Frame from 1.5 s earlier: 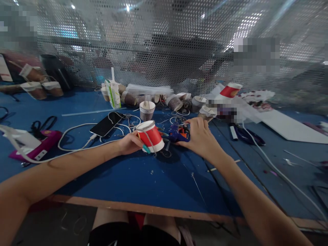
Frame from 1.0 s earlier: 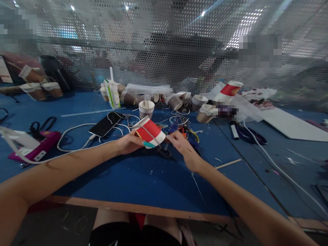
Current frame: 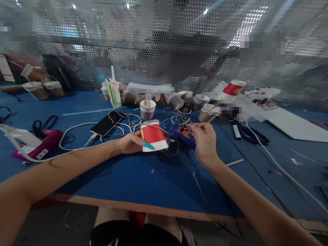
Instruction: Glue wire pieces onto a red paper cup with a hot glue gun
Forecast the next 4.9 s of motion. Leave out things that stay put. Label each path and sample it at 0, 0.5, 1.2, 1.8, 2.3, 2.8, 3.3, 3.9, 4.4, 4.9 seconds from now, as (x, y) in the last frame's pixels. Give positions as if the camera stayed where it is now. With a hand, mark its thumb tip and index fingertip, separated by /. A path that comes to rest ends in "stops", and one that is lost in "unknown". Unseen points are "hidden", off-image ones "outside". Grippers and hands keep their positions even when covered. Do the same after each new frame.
red paper cup: (153, 135) (155, 137) (154, 140) (152, 138) (152, 139) (152, 141) (153, 140) (152, 140) (148, 131) (147, 130)
left hand: (145, 145)/(160, 136) (149, 144)/(159, 138) (148, 148)/(160, 139) (155, 152)/(162, 133) (153, 149)/(162, 134) (152, 151)/(161, 136) (151, 149)/(161, 135) (153, 152)/(161, 136) (155, 144)/(154, 128) (154, 142)/(155, 125)
right hand: (189, 124)/(198, 128) (179, 144)/(180, 153) (193, 123)/(192, 134) (174, 146)/(174, 152) (183, 137)/(181, 146) (183, 136)/(180, 146) (178, 143)/(176, 152) (192, 131)/(189, 132) (192, 134)/(185, 149) (181, 134)/(186, 130)

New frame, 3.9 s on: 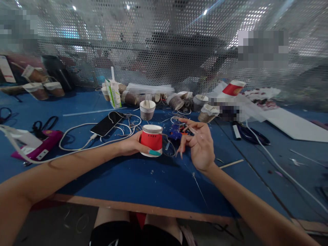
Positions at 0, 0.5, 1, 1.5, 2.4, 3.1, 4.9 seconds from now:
red paper cup: (152, 140) (148, 131) (147, 130) (150, 132) (151, 132) (147, 128) (150, 133)
blue hot glue gun: (178, 133) (178, 133) (178, 133) (177, 135) (191, 121) (198, 121) (187, 142)
left hand: (153, 152)/(161, 137) (154, 145)/(154, 128) (154, 142)/(155, 125) (150, 140)/(155, 129) (149, 139)/(155, 128) (139, 137)/(157, 128) (151, 146)/(155, 132)
right hand: (191, 131)/(188, 133) (191, 134)/(185, 150) (181, 134)/(186, 130) (177, 142)/(181, 134) (187, 131)/(193, 125) (188, 121)/(194, 124) (172, 145)/(182, 150)

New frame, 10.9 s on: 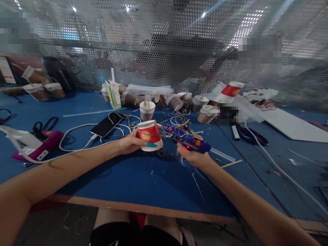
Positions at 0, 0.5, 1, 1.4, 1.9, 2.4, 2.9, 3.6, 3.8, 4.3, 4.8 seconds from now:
blue hot glue gun: (189, 139) (187, 138) (183, 133) (178, 138) stops
left hand: (148, 146)/(157, 131) (148, 145)/(156, 129) (147, 136)/(152, 127) (148, 138)/(152, 130) (144, 125)/(152, 132) (148, 138)/(155, 128) (156, 147)/(157, 132) (160, 149)/(157, 130) (160, 146)/(153, 130) (157, 142)/(147, 130) (158, 144)/(154, 128)
right hand: (175, 144)/(186, 150) (174, 143)/(185, 148) (176, 144)/(185, 126) (165, 143)/(165, 143) (193, 127)/(189, 124) (180, 144)/(180, 138) (177, 142)/(176, 143) (176, 147)/(171, 153) (186, 144)/(182, 151) (167, 153)/(163, 155) (174, 151)/(175, 156)

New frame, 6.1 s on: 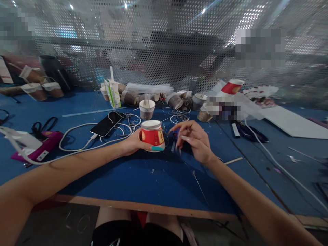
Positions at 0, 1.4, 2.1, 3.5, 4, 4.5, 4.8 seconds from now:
red paper cup: (152, 135) (152, 132) (149, 129) (154, 133) (158, 135) (159, 133) (157, 132)
blue hot glue gun: (177, 134) (187, 130) (189, 127) (189, 133) (191, 131) (196, 146) (189, 153)
left hand: (157, 150)/(159, 132) (151, 137)/(156, 130) (149, 128)/(154, 127) (157, 147)/(157, 133) (162, 151)/(162, 135) (164, 146)/(161, 130) (166, 144)/(160, 128)
right hand: (182, 134)/(182, 132) (182, 135)/(184, 138) (176, 128)/(177, 134) (173, 132)/(176, 136) (174, 130)/(178, 139) (181, 145)/(184, 145) (179, 153)/(184, 154)

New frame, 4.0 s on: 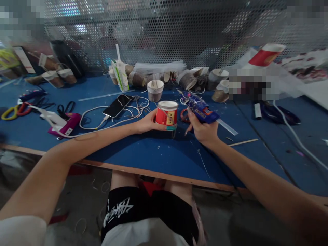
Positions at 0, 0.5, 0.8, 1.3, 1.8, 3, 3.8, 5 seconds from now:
blue hot glue gun: (200, 109) (205, 125) (197, 131) (195, 131) (197, 129) hidden (201, 129) (203, 129)
left hand: (169, 130)/(171, 115) (172, 126)/(170, 112) (174, 124)/(169, 110) (171, 120)/(166, 109) (169, 118)/(168, 109) (172, 122)/(167, 109) (168, 124)/(168, 110) (168, 125)/(168, 111)
right hand: (183, 110)/(187, 120) (189, 125)/(192, 125) (187, 132)/(192, 132) (186, 131)/(188, 128) (186, 130)/(188, 129) unknown

